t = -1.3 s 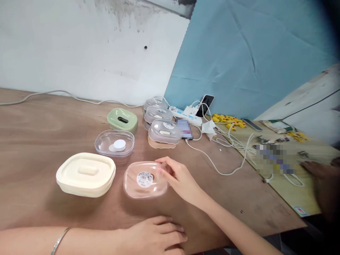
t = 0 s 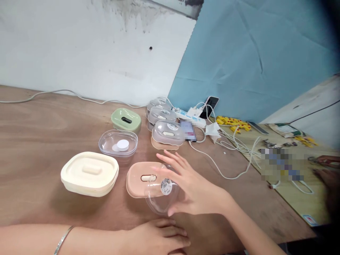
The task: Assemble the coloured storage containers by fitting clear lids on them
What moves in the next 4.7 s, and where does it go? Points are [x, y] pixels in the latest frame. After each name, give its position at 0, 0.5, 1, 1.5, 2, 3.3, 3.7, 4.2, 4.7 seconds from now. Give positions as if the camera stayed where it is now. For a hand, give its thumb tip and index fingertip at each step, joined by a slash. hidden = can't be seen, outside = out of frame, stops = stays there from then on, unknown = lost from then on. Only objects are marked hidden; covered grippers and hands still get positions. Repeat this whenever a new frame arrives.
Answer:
pink slotted container: [146, 180] [146, 180] [146, 180] [137, 176] [131, 173] [133, 178] [156, 171] stops
clear lid with round sticker: [162, 190] [158, 190] [148, 182] [139, 173] [133, 169] [132, 176] [157, 169] stops
left hand: outside/[184, 253] outside/[190, 245] outside/[187, 249] outside/[185, 251] outside/[188, 244] [178, 248]/[189, 243] [181, 250]/[188, 243] [188, 254]/[190, 241] [183, 248]/[190, 241]
right hand: [168, 214]/[152, 171] [169, 206]/[153, 173] [150, 209]/[146, 162] [132, 194]/[135, 157] [127, 195]/[131, 153] [129, 202]/[127, 158] [150, 192]/[152, 155] [146, 189]/[151, 161] [151, 187]/[150, 164]

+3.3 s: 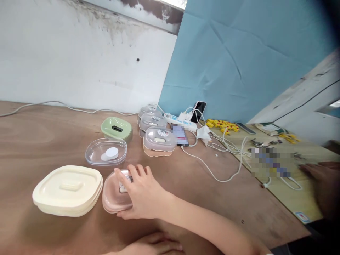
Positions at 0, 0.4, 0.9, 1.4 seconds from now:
pink slotted container: [122, 191] [147, 181] [144, 180] [147, 181]
clear lid with round sticker: [123, 188] [149, 178] [145, 178] [148, 179]
right hand: [120, 217]/[117, 169] [143, 204]/[144, 163] [138, 201]/[143, 170] [143, 198]/[142, 173]

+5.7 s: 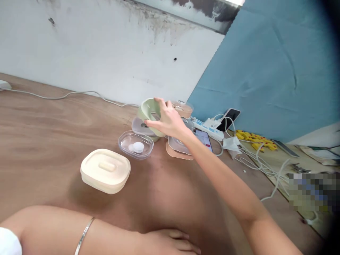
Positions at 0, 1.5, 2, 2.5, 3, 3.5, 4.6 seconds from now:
green slotted container: [152, 117] [168, 197] [173, 197] stops
clear lid with round sticker: [136, 145] [136, 145] [139, 147] [179, 193] [166, 193] [162, 198] [161, 196]
right hand: [146, 122]/[154, 100] [152, 196]/[149, 166] [156, 157]/[153, 157] [196, 182]/[187, 177] [186, 190]/[180, 186] [183, 197]/[180, 189] [172, 227]/[165, 206]

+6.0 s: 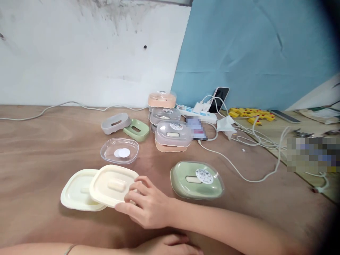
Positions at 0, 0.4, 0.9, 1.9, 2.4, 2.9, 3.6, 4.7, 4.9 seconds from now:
cream container base: [115, 186] [144, 190] [139, 222] [183, 163] [149, 211] [145, 207] hidden hidden hidden
grey-lilac slotted container: [116, 123] [116, 123] [116, 123] [116, 123] [121, 125] [116, 123] [145, 188] [153, 196] [150, 197]
left hand: outside outside outside outside [134, 135]/[138, 128] [118, 126]/[119, 120] [143, 208]/[150, 216] [159, 223]/[161, 177] [150, 190]/[150, 160]
right hand: [127, 207]/[118, 205] [162, 224]/[154, 214] [170, 243]/[166, 230] [201, 196]/[199, 192] [176, 228]/[174, 222] [166, 239]/[160, 180] [166, 223]/[163, 173] [166, 224]/[161, 178] [166, 222]/[161, 180]

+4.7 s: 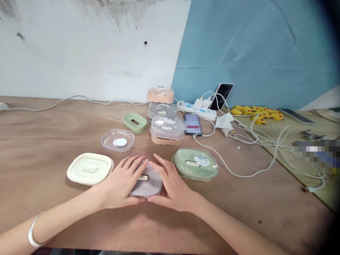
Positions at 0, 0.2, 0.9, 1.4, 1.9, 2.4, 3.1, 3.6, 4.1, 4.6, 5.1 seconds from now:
grey-lilac slotted container: [142, 179] [139, 179] [140, 178] [140, 178] [140, 173] [141, 175] [145, 178] [205, 162] stops
clear lid with round sticker: [118, 140] [118, 140] [117, 143] [127, 163] [141, 170] [141, 172] [146, 176] [207, 157] stops
cream container base: [90, 169] [90, 169] [90, 169] [90, 169] [90, 169] [90, 169] [90, 169] [90, 169] [96, 173] [147, 183] [141, 200]
left hand: [143, 199]/[149, 163] [136, 171]/[140, 148] [119, 146]/[117, 150] [116, 150]/[128, 141] [137, 180]/[139, 150] [137, 199]/[141, 156] [137, 207]/[139, 155] [126, 191]/[139, 169] [89, 185]/[93, 165] [142, 177]/[149, 158] [126, 128]/[129, 128]
right hand: [148, 200]/[148, 164] [149, 198]/[148, 165] [150, 198]/[148, 166] [148, 206]/[164, 164] [147, 193]/[152, 163] [147, 196]/[147, 166] [154, 196]/[149, 173] [207, 173]/[210, 153] [183, 201]/[188, 200] [139, 203]/[142, 171] [143, 234]/[133, 191]

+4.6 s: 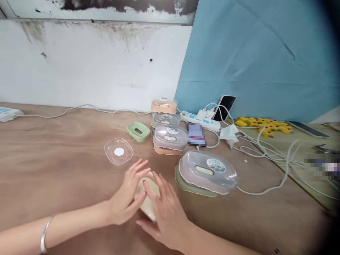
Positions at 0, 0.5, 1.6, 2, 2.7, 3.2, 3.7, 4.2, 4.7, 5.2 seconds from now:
cream container base: [149, 196] [142, 215] [149, 203] hidden hidden hidden hidden hidden hidden hidden
green slotted container: [138, 131] [138, 133] [145, 184] stops
left hand: [144, 190]/[151, 169] [130, 137]/[132, 137] [143, 199]/[151, 196] [138, 201]/[149, 180] [138, 202]/[149, 180] [137, 200]/[150, 184] stops
right hand: [140, 218]/[144, 183] outside/[134, 204] [142, 211]/[151, 176] [141, 209]/[154, 189] [145, 206]/[149, 187] [145, 207]/[146, 186] stops

